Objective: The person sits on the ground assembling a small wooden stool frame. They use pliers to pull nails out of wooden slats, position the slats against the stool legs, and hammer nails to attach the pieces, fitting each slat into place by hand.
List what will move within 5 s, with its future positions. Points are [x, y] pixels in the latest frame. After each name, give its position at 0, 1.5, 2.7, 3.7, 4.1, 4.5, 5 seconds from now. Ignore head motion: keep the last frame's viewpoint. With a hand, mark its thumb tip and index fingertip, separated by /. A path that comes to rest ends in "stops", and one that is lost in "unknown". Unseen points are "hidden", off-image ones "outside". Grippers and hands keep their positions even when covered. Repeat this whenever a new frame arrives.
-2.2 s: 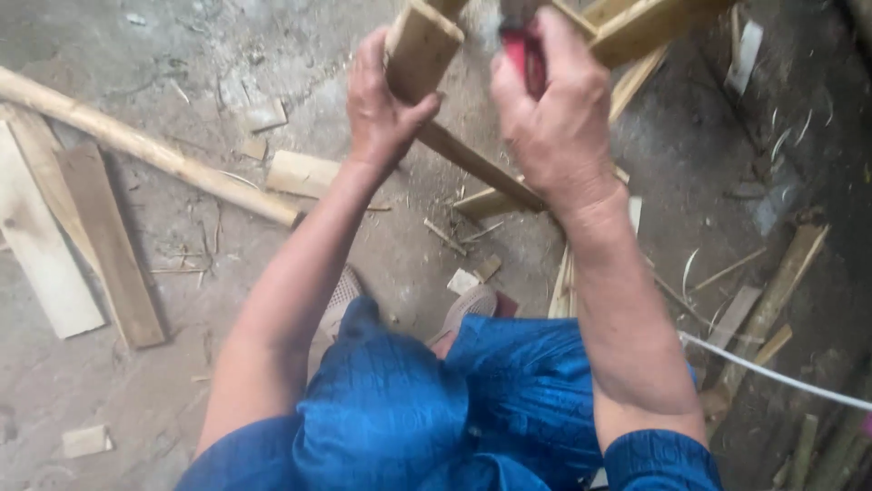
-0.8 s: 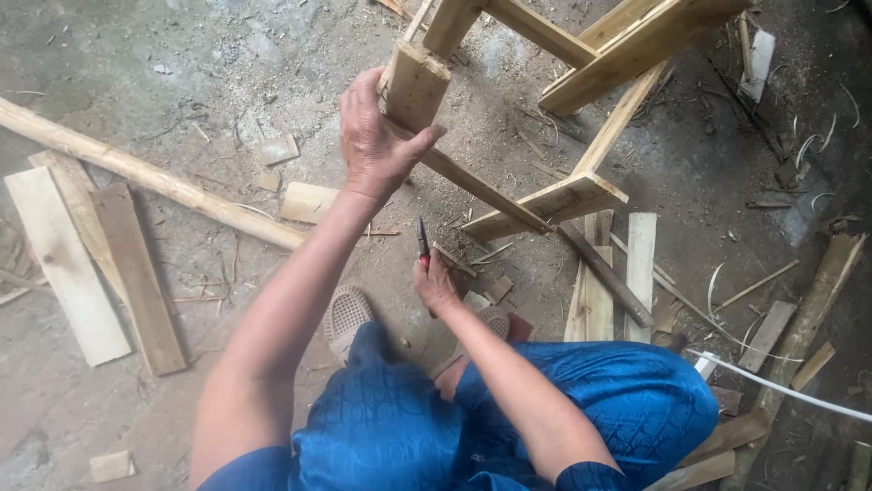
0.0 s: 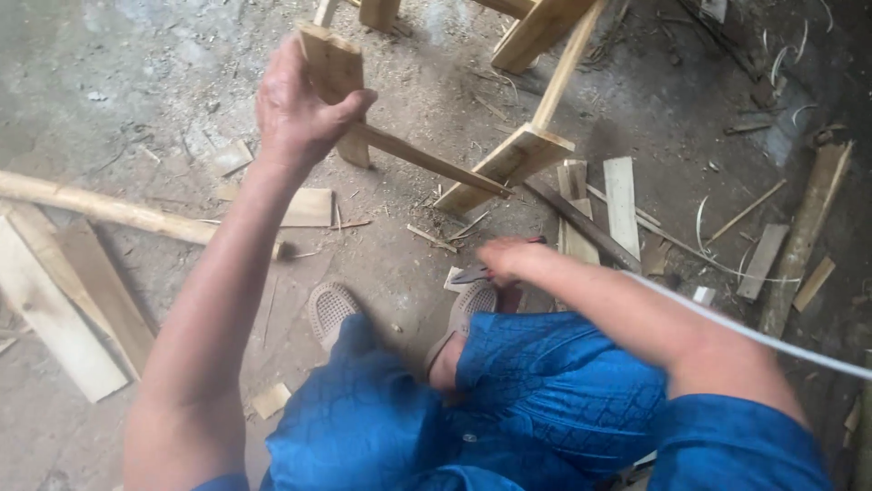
red-handled pliers: [490, 277] [527, 265] stops
wooden stool frame: [456, 68] [493, 36] [472, 58] [455, 49] [462, 50] [463, 49] [477, 68]
thin wooden cross slat: [431, 162] [431, 162] [431, 162] [467, 180] [473, 180] [449, 170] [449, 170]
left hand: [371, 89]/[326, 50] [355, 65]/[352, 63] [358, 57]/[362, 65] [360, 46]/[377, 69] [362, 49]/[380, 63] [360, 79]/[350, 39] [420, 115]/[363, 59]
right hand: [508, 279]/[501, 276] [529, 164]/[550, 127] [439, 179]/[434, 132] [382, 156]/[386, 148] [386, 157]/[384, 156] [436, 167]/[423, 124] [543, 133]/[563, 114]

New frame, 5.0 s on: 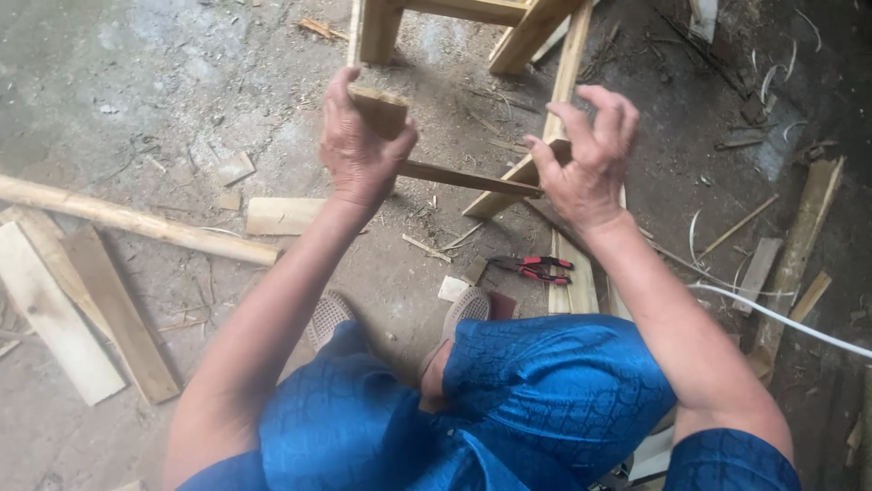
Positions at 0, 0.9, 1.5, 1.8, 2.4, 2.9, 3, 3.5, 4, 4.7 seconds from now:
wooden stool frame: [463, 68] [471, 81] [493, 74] [498, 71] [495, 78] [493, 77] [491, 79] [488, 82] [496, 88] [489, 68]
thin wooden cross slat: [463, 180] [463, 180] [463, 180] [463, 180] [448, 169] [450, 166] [450, 167] [459, 167] [474, 169] [462, 175]
left hand: [412, 115]/[355, 63] [400, 113]/[368, 69] [429, 126]/[367, 41] [419, 128]/[379, 57] [418, 124]/[376, 55] [413, 117]/[380, 48] [412, 116]/[378, 43] [414, 110]/[380, 33] [454, 107]/[389, 32] [423, 87]/[402, 45]
right hand: [531, 128]/[550, 109] [533, 129]/[542, 140] [558, 129]/[549, 141] [603, 143]/[604, 109] [539, 185]/[547, 188] [537, 187]/[554, 165] [536, 187]/[554, 164] [541, 182]/[557, 177] [549, 182]/[564, 173] [540, 183]/[557, 183]

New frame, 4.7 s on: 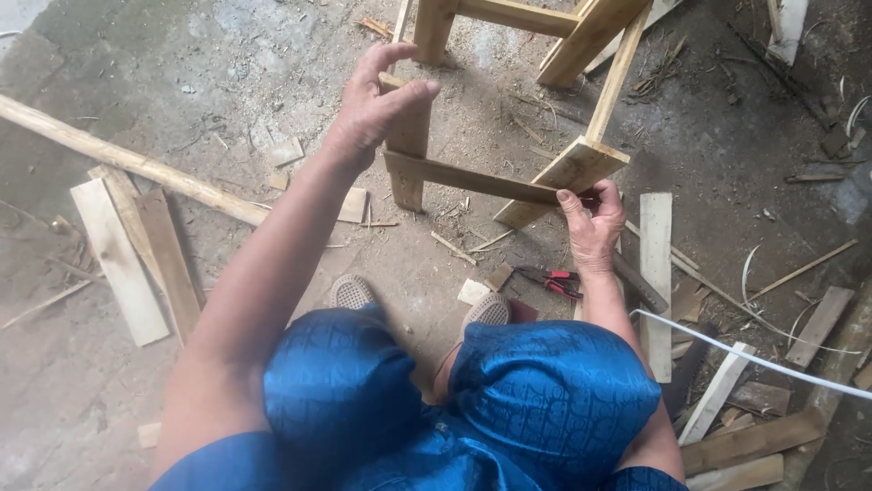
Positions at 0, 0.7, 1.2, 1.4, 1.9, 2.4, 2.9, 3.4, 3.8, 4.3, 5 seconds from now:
wooden stool frame: [507, 75] [505, 73] [494, 69] [497, 69] [499, 72] [494, 77] [485, 68] [471, 63] [463, 52] [464, 55] [461, 45]
thin wooden cross slat: [481, 181] [480, 182] [464, 182] [475, 180] [471, 180] [454, 178] [454, 178] [427, 170] [464, 175] [483, 178] [495, 174]
left hand: [434, 87]/[423, 50] [433, 93]/[412, 46] [427, 96]/[416, 93] [421, 94]/[414, 78] [423, 89]/[416, 73] [417, 85]/[399, 56] [415, 91]/[399, 57] [338, 91]/[351, 62] [356, 99]/[356, 75] [429, 112]/[395, 39] [419, 92]/[409, 76]
right hand: [557, 194]/[576, 195] [556, 193]/[574, 192] [465, 198]/[464, 157] [463, 177]/[464, 178] [458, 171]/[463, 175] [508, 163]/[506, 163] [532, 162]/[536, 139] [410, 172]/[424, 160] [411, 146]/[426, 160] [419, 168]/[442, 179] [425, 152]/[432, 158]

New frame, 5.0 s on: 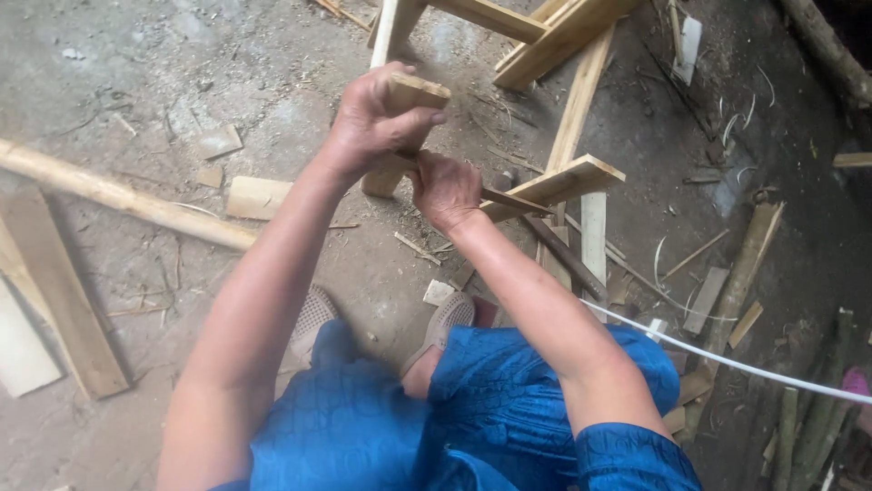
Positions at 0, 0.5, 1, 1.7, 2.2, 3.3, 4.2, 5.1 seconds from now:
wooden stool frame: [497, 75] [489, 76] [495, 65] [500, 72] [503, 64] [536, 88] [502, 98] [537, 118]
thin wooden cross slat: [480, 191] [479, 186] [464, 211] [475, 241] stops
left hand: [440, 116]/[432, 96] [449, 109]/[440, 90] [453, 104]/[459, 85] [450, 132]/[456, 109] [398, 100]/[382, 52] [429, 133]/[444, 106] [394, 137]/[392, 126] [417, 159]/[428, 145]
right hand: [410, 162]/[416, 168] [413, 154]/[424, 162] [415, 214]/[412, 206] [412, 172]/[418, 136] [410, 160]/[408, 156] [435, 188]/[454, 128] [503, 333]/[507, 330] [548, 270]/[561, 259]

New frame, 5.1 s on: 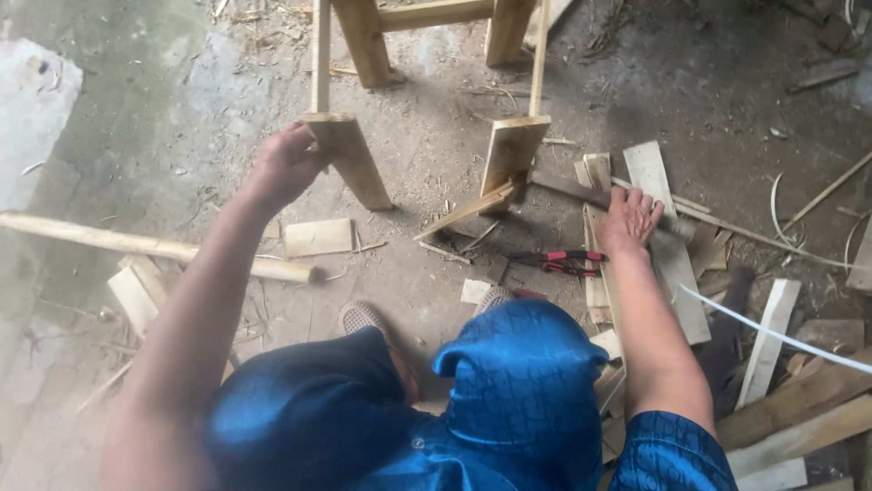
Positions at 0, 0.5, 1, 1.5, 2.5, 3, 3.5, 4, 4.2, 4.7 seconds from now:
wooden-handled hammer: [593, 198] [580, 248] [617, 297] outside [390, 262] [400, 260] [399, 261] [412, 254] [394, 263] [406, 258]
wooden stool frame: [429, 68] [433, 77] [422, 79] [410, 76] stops
left hand: [331, 154]/[336, 139] [333, 154]/[338, 136] [320, 162]/[322, 139] [313, 163]/[323, 141] [311, 159]/[309, 146] [299, 170]/[298, 114] [351, 111]/[329, 127] [333, 111]/[313, 109] [341, 108]/[315, 106] [328, 107]/[306, 106]
right hand: [605, 215]/[615, 197] [596, 282]/[611, 276] [611, 315]/[618, 309] [853, 334]/[862, 228] [378, 250]/[384, 236] [386, 248]/[389, 230] [385, 255]/[389, 244] [398, 246]/[401, 238] [378, 258]/[383, 245] [396, 248]/[400, 240]

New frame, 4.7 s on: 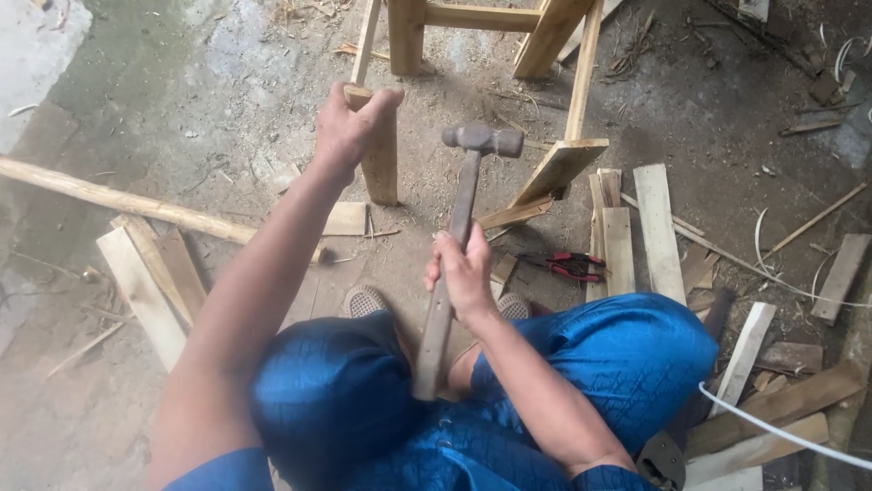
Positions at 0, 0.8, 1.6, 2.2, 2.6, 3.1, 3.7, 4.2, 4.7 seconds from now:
wooden-handled hammer: [454, 243] [422, 238] [463, 222] [451, 228] [431, 242] [507, 227] [750, 232] [682, 265] [593, 274]
left hand: [398, 94]/[370, 91] [382, 85]/[326, 74] [381, 90]/[373, 103] [386, 89]/[374, 103] [382, 91]/[368, 105] [388, 90]/[363, 97] [369, 158]/[376, 68] [379, 142]/[387, 70] [382, 148]/[348, 77]
right hand: [439, 234]/[442, 228] [405, 242]/[409, 234] [445, 219]/[448, 207] [433, 226]/[434, 217] [415, 243]/[416, 236] [481, 253]/[484, 203] [709, 255]/[724, 201] [662, 271]/[665, 255] [610, 289]/[603, 283]

